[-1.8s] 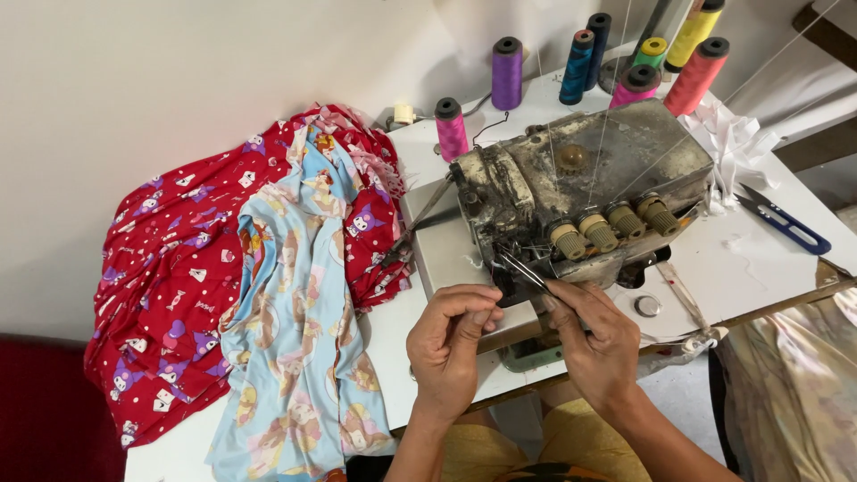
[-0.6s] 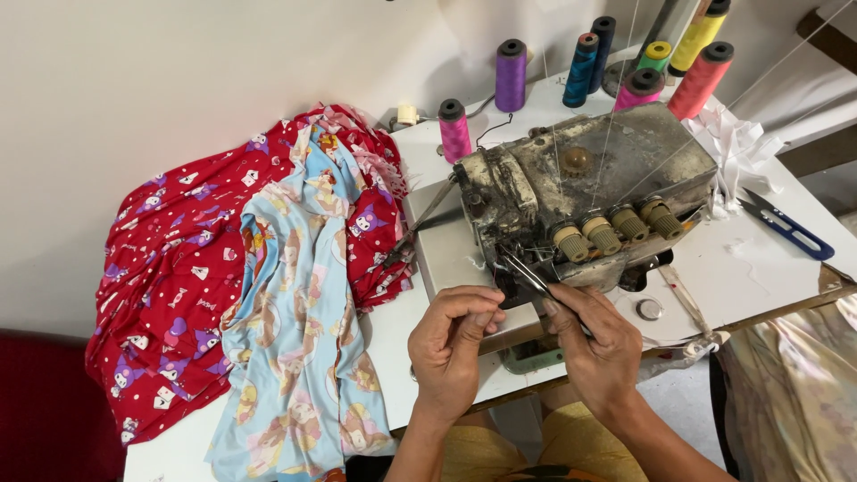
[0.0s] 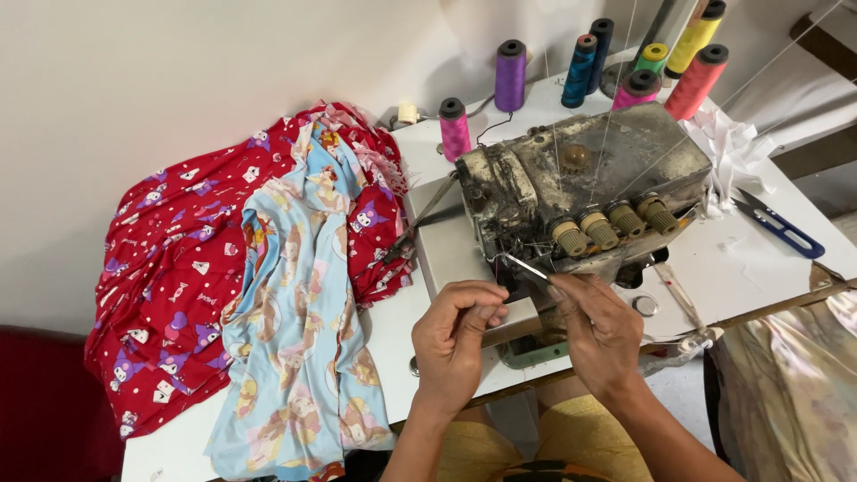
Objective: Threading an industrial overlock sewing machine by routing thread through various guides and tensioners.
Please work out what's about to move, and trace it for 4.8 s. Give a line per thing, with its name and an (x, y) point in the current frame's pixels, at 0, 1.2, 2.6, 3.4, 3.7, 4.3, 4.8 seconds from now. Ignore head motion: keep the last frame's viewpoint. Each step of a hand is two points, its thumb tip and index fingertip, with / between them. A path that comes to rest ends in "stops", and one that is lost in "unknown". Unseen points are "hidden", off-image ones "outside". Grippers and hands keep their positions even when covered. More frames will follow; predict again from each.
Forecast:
metal tweezers: (545, 277) (580, 336) (602, 278) (600, 264) (597, 268) stops
white sewing thread: (508, 276) (496, 287) (489, 293) (491, 291) (493, 297) (486, 275) (481, 299)
left hand: (488, 302)/(501, 301) (471, 300)/(494, 303) (468, 319)/(484, 314) (469, 318)/(486, 310) (461, 328)/(485, 319) (470, 283)/(477, 289) (459, 302)/(472, 302)
right hand: (555, 293)/(551, 277) (589, 347)/(575, 332) (572, 266)/(597, 223) (577, 250)/(599, 219) (569, 250)/(594, 223) (579, 250)/(598, 224) (582, 249)/(601, 221)

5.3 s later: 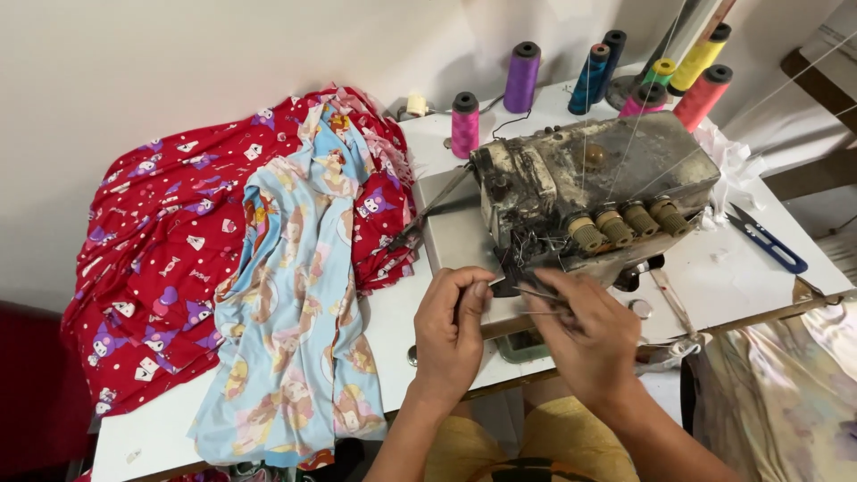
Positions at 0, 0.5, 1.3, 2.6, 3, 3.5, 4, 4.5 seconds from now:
metal tweezers: (553, 303) (569, 292) (564, 306) (687, 245) (638, 86) (709, 12) (551, 291) (549, 282)
white sewing thread: (498, 280) (511, 257) (524, 259) (504, 278) (500, 286) (498, 287) (502, 282) (509, 282)
left hand: (479, 286)/(492, 280) (485, 282)/(489, 257) (460, 290)/(487, 291) (462, 294)/(493, 290) (460, 303)/(489, 298) (461, 300)/(488, 298) (465, 294)/(492, 294) (474, 289)/(498, 292)
right hand: (526, 297)/(542, 274) (538, 264)/(534, 260) (539, 271)/(543, 264) (630, 243)/(660, 218) (618, 111)/(609, 129) outside (562, 316)/(554, 289) (552, 299)/(551, 283)

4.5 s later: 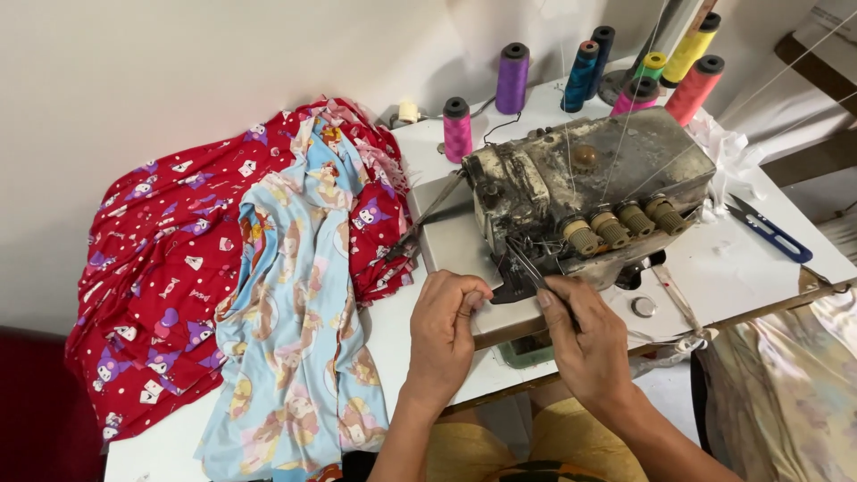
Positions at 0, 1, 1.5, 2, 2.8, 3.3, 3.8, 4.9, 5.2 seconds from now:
metal tweezers: (541, 283) (541, 277) (544, 276) (540, 283) (536, 282) (545, 281) (541, 289) (599, 264) (617, 264)
white sewing thread: (499, 285) (502, 286) (502, 287) (506, 261) (503, 264) (510, 279) (513, 283) (510, 289) (509, 289)
left hand: (465, 294)/(489, 296) (470, 290)/(492, 298) (469, 293)/(494, 297) (485, 277)/(502, 267) (472, 283)/(503, 284) (471, 297)/(504, 298) (481, 306)/(505, 309) (482, 346)/(528, 346) (478, 343)/(523, 342)
right hand: (545, 300)/(543, 283) (545, 299)/(544, 283) (550, 291)/(548, 274) (553, 297)/(547, 278) (553, 290)/(539, 277) (555, 291)/(547, 272) (559, 310)/(547, 283) (575, 261)/(593, 219) (595, 257)/(620, 209)

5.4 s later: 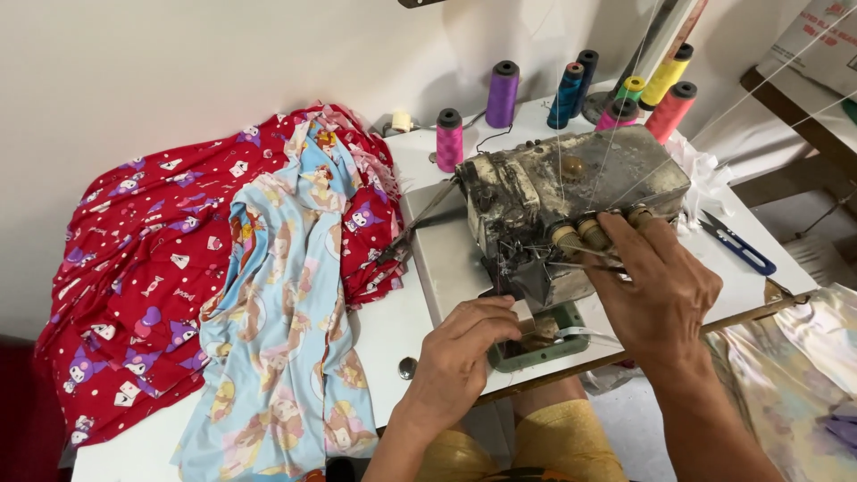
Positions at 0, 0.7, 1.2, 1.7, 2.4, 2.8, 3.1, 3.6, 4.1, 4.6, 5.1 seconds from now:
metal tweezers: (603, 261) (611, 259) (642, 332) (607, 391) (710, 272) (686, 275) stops
blue thread snips: (738, 245) (738, 245) (738, 245) (738, 245) (738, 245) (760, 248) (697, 312) (624, 375) (726, 265) hidden hidden
white sewing thread: (505, 284) (514, 314) (517, 324) (536, 277) (553, 285) (542, 294) (527, 289) (531, 293) (495, 298) (482, 304) (496, 283)
left hand: (474, 338)/(518, 335) (509, 418)/(555, 423) (543, 467)/(541, 454) (529, 365)/(582, 341) (592, 347)/(592, 351) (587, 349)/(590, 356) (575, 337)/(582, 339) (583, 337)/(584, 343) (520, 350)/(530, 348) (495, 346)/(500, 344) (500, 298)/(487, 284)
right hand: (580, 248)/(604, 216) (585, 239)/(598, 221) (579, 293)/(599, 287) (561, 383)/(569, 390) (696, 277)/(708, 261) (763, 253)/(774, 253) (685, 326)/(697, 299) (596, 369)/(600, 357) (729, 275)/(723, 254) (656, 203)/(665, 227) (643, 207)/(637, 208)

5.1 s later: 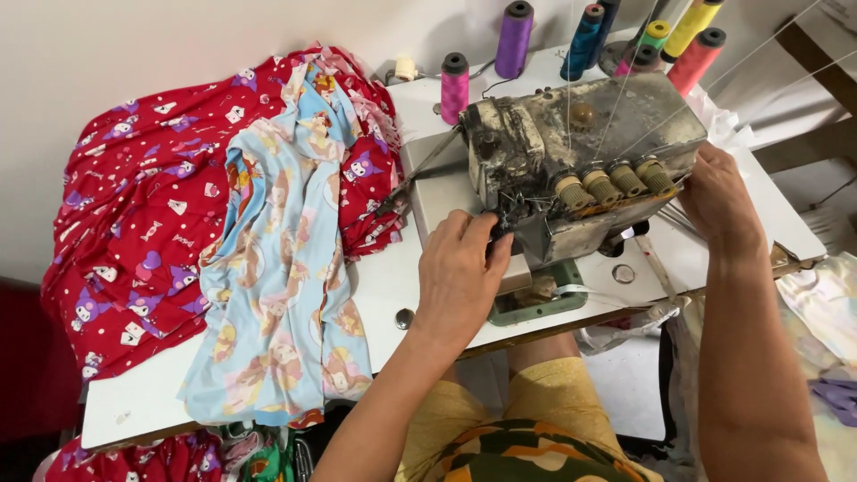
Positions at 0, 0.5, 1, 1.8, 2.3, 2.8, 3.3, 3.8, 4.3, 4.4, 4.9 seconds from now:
white sewing thread: (502, 222) (501, 235) (500, 227) (491, 225) (494, 234) (489, 251) (503, 233) (514, 235) (505, 231) (497, 232) (494, 232)
left hand: (505, 238)/(493, 223) (483, 253)/(487, 254) (482, 237)/(483, 235) (478, 231)/(461, 214) (475, 232)/(478, 233) (462, 283)/(475, 284) (495, 284)/(513, 277) (539, 295)/(546, 287) (512, 299)/(518, 287) (491, 288)/(500, 276) (478, 263)/(487, 247)
right hand: (660, 152)/(653, 155) (667, 145)/(656, 155) (669, 153)/(676, 164) (673, 157)/(672, 167) (684, 156)/(674, 175) (524, 264)/(515, 247) (513, 279)/(499, 276) (533, 302)/(516, 300) (623, 274)/(615, 255) (678, 227)/(702, 210) (697, 234)/(713, 215)

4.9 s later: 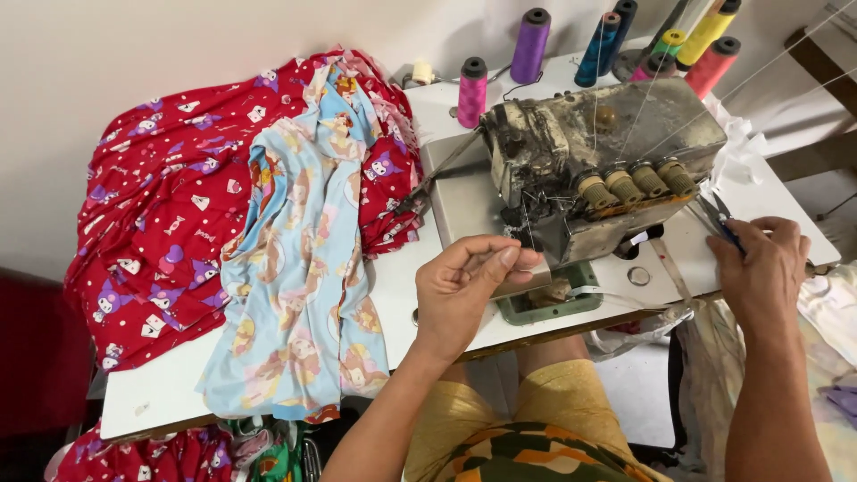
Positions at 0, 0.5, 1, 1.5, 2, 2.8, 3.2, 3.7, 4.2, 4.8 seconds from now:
metal tweezers: (707, 222) (743, 232) (731, 236) (686, 262) (607, 308) (596, 295) (597, 305) (594, 301) (595, 303) (599, 281)
white sewing thread: (529, 232) (555, 229) (548, 240) (539, 247) (549, 247) (537, 240) stops
left hand: (512, 262)/(521, 247) (537, 259)/(549, 247) (539, 267)/(549, 252) (537, 275)/(550, 260) (530, 275)/(548, 263) (509, 263)/(528, 245) (522, 266)/(539, 255) (508, 266)/(533, 253) (527, 269)/(542, 267) (513, 244)/(521, 231)
right hand: (716, 240)/(731, 222) (748, 232)/(748, 229) (717, 241)/(729, 235) (727, 298)/(733, 271) (592, 310)/(592, 278) (588, 297)/(585, 276) (572, 306)/(577, 281) (581, 306)/(581, 283) (581, 310)/(586, 283) (588, 302)/(583, 280)

